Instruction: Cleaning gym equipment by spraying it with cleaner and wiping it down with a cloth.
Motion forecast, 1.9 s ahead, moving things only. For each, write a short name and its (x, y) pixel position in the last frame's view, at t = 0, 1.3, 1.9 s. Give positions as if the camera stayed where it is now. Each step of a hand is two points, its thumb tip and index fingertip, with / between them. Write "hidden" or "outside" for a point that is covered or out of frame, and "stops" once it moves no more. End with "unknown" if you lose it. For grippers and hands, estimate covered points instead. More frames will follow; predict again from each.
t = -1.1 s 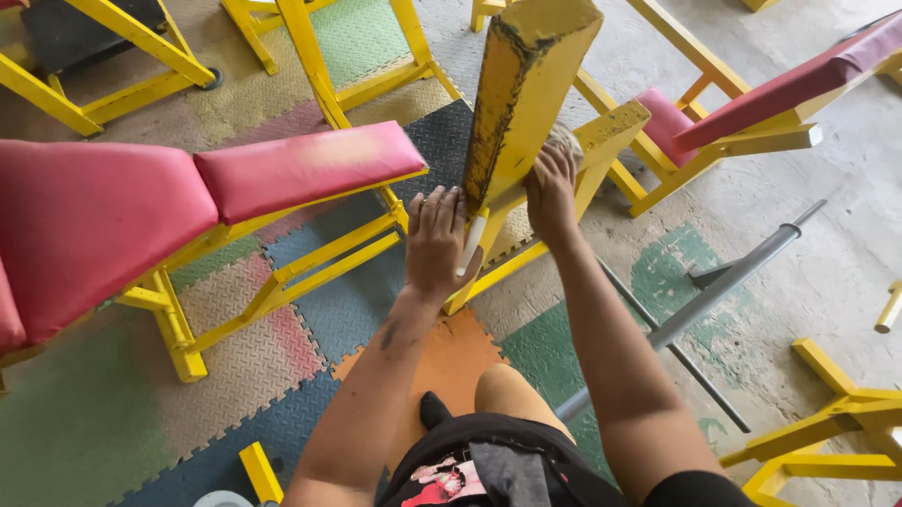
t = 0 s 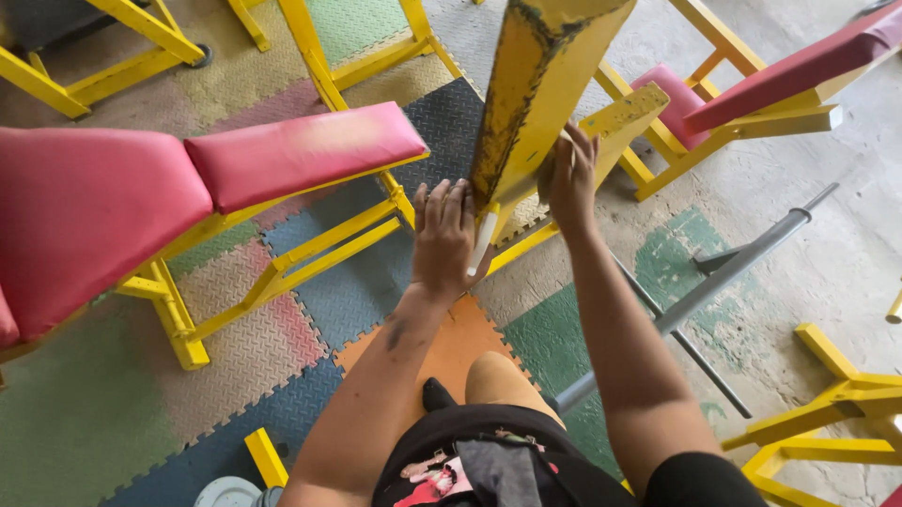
dirty beige cleaning cloth: (550, 169) (591, 98) (544, 131)
right hand: (558, 148)/(549, 133) (531, 170)/(562, 137) (508, 167)/(492, 137)

